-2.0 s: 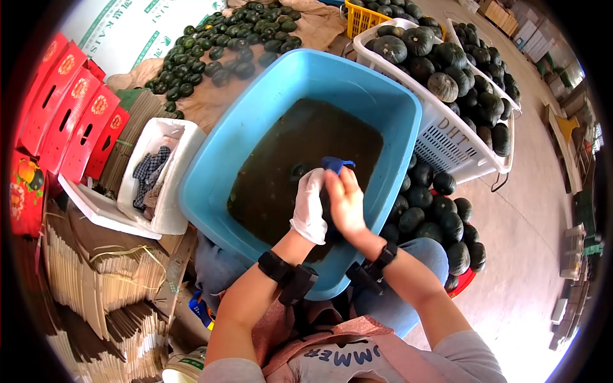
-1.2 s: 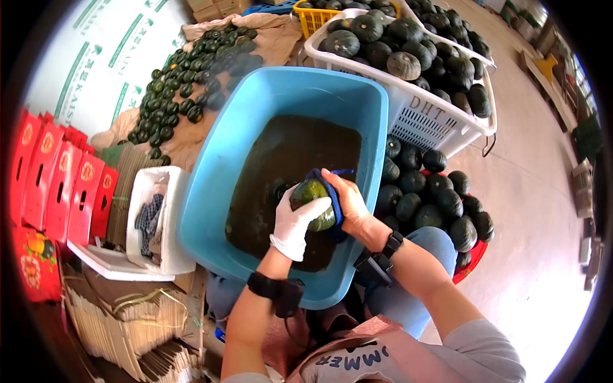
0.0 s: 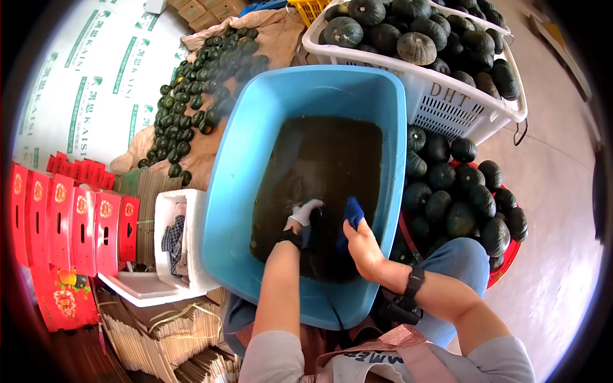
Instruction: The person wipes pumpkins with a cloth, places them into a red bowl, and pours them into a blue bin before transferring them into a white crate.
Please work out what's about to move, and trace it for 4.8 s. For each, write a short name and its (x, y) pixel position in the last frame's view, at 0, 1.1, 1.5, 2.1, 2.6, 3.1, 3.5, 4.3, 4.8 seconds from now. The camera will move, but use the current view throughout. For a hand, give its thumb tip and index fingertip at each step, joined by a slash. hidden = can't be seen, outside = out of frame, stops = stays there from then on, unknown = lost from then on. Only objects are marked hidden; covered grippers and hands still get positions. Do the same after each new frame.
blue cloth: (351, 216) (351, 228) (345, 249) (328, 231) hidden hidden hidden (325, 244) (353, 246)
glossy green pumpkin: (311, 222) (317, 220) (319, 232) (182, 118) hidden hidden hidden hidden hidden
left hand: (319, 205)/(309, 189) (281, 205)/(280, 198) (329, 256)/(308, 206) (189, 162)/(207, 148) (334, 232)/(325, 214) (332, 244)/(322, 234) (301, 242)/(289, 236) (269, 226)/(294, 227) (314, 238)/(327, 215)
right hand: (345, 219)/(349, 203) (354, 175)/(315, 192) (327, 194)/(307, 213) (330, 241)/(327, 224) (340, 244)/(344, 216) (371, 259)/(373, 231) (399, 220)/(405, 194) (342, 247)/(340, 225) (368, 206)/(358, 203)

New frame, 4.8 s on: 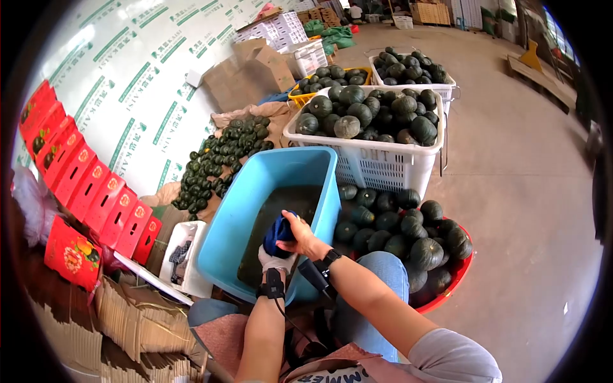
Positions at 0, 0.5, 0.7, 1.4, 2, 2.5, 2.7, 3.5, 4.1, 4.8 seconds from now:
blue cloth: (279, 237) (284, 228) (278, 229) (276, 244) (237, 231) (208, 238) (203, 253) (209, 272) stops
left hand: (264, 238)/(276, 230) (256, 216)/(279, 220) (255, 220)/(272, 223) (270, 243)/(274, 243) (220, 234)/(216, 224) (188, 238)/(193, 231) (189, 264)/(188, 250) (247, 275)/(247, 254) (265, 249)/(264, 230) (303, 229)/(306, 226)
right hand: (283, 208)/(289, 218) (258, 232)/(277, 220) (255, 233)/(270, 225) (250, 240)/(252, 239) (222, 224)/(214, 205) (201, 255)/(194, 231) (202, 250)/(190, 242) (266, 259)/(263, 247) (274, 246)/(276, 226) (413, 231)/(416, 218)

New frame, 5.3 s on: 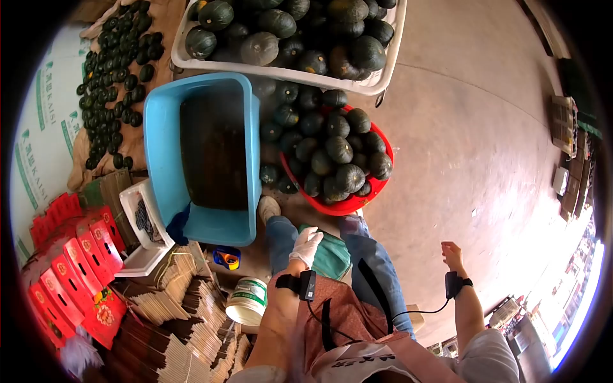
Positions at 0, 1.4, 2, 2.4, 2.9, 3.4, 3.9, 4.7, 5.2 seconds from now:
red plastic bowl: (337, 160) (337, 160) (334, 159) (326, 173) (246, 189) (251, 195) (251, 197) (240, 194) (216, 188)
left hand: (321, 231)/(317, 225) (277, 150)/(280, 159) (272, 168)/(274, 168) (243, 202)/(254, 198) (186, 214)/(196, 211) (199, 210)/(206, 205) (200, 226)/(203, 220) (211, 236)/(217, 230) (189, 223)/(198, 220)
right hand: (441, 244)/(440, 240) (382, 129)/(379, 136) (390, 145)/(394, 155) (411, 146)/(406, 154) (308, 134)/(318, 152) (291, 133)/(300, 126) (295, 132)/(303, 127) (263, 132)/(273, 124) (209, 129)/(218, 120)

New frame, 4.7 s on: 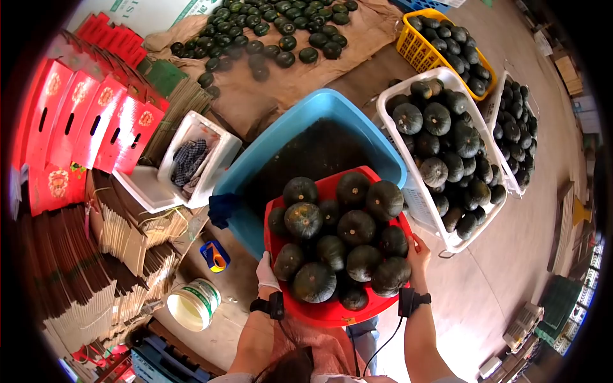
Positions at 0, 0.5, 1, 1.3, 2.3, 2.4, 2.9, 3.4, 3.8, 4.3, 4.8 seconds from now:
red plastic bowl: (336, 247) (314, 222) (310, 224) (313, 229) (386, 297) (412, 295) (439, 317) (427, 279) (434, 268) stops
small dark green pumpkin: hidden hidden hidden hidden hidden hidden (369, 254) (366, 250) (374, 235) (327, 222) hidden
small dark green pumpkin: hidden hidden hidden hidden hidden hidden (330, 252) (330, 252) (330, 252) (345, 250) (356, 204)
left hand: (264, 249)/(272, 249) (246, 217)/(252, 220) (246, 215)/(255, 221) (249, 220)/(258, 224) (291, 290)/(301, 285) (342, 297)/(346, 287) (353, 280)/(345, 277) (366, 259)/(363, 240) (364, 245)/(362, 220) (318, 234)/(320, 213) (334, 263)/(326, 260)
right hand: (409, 233)/(413, 231) (380, 193)/(385, 192) (379, 198)/(384, 198) (383, 211)/(388, 209) (436, 308)/(446, 294) (442, 329)/(442, 323) (435, 349)/(435, 349) (429, 310)/(429, 312) (355, 263)/(358, 252) (340, 250)/(351, 251) (359, 210)/(363, 198)

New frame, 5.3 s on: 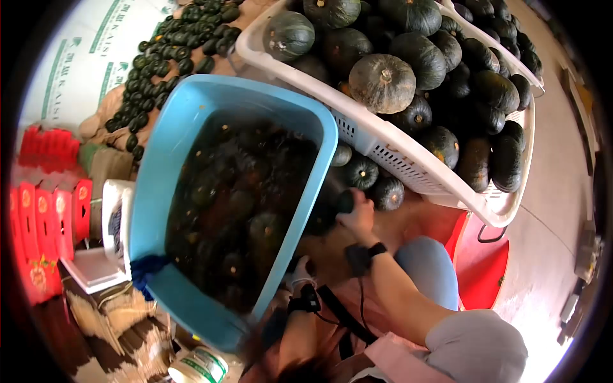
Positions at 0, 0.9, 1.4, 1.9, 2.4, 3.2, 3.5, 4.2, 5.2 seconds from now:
dark grey-green pumpkin: (387, 192) (391, 188) (333, 214) (288, 180) hidden hidden hidden hidden hidden
small green pumpkin: (319, 218) (319, 218) (311, 243) (289, 304) (223, 247) hidden hidden hidden hidden
small dark green pumpkin: (361, 172) (361, 172) (361, 172) (361, 172) (362, 186) (267, 221) hidden hidden hidden
small green pumpkin: (340, 153) (340, 153) (340, 153) (340, 153) (340, 153) (350, 182) (354, 197) hidden hidden
left hand: (316, 253)/(307, 254) (351, 231)/(326, 222) (339, 206)/(310, 219) (314, 323)/(251, 270) (265, 259)/(222, 250) (263, 266)/(252, 266) (269, 261)/(255, 261) (280, 267)/(259, 261) (310, 45)/(284, 2)
right hand: (344, 212)/(351, 187) (373, 185)/(407, 192) (310, 252)/(366, 183) (360, 185)/(369, 179) (356, 185)/(372, 176) (325, 168)/(328, 146) (347, 196)/(365, 174) (379, 84)/(417, 84) (448, 115)/(446, 74)

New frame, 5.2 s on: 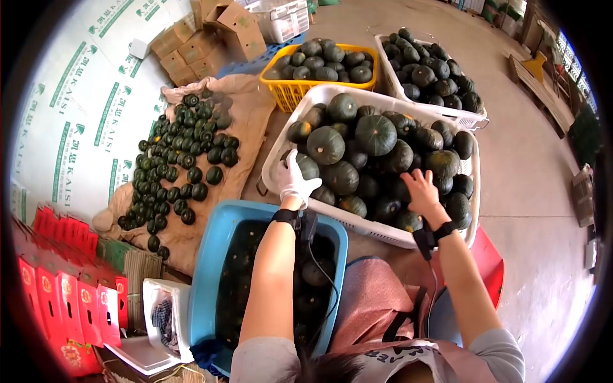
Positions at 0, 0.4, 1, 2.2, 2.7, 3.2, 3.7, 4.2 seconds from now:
grey-green ribbed pumpkin: (304, 169) (279, 245) hidden hidden hidden hidden hidden hidden
dark green pumpkin: (410, 188) (310, 249) hidden hidden hidden hidden hidden hidden
large green pumpkin: (375, 135) (375, 135) (357, 143) hidden hidden hidden hidden hidden
mottled green pumpkin: (398, 156) (398, 156) (398, 156) (398, 156) (320, 227) hidden hidden hidden
dark grey-green pumpkin: hidden hidden hidden (356, 154) (356, 154) (354, 151) (302, 249) hidden
left hand: (318, 179)/(295, 148) (287, 259)/(275, 227) (298, 150)/(282, 146) (317, 182)/(317, 153) (300, 179)/(306, 153) (311, 179)/(309, 146) (297, 155)/(287, 143) (307, 168)/(303, 152)
right hand: (410, 201)/(404, 175) (308, 262)/(320, 235) (359, 161)/(363, 122) (340, 207)/(350, 195) (324, 237)/(327, 211) (346, 155)/(372, 149) (306, 263)/(306, 236) (365, 146)/(373, 115)

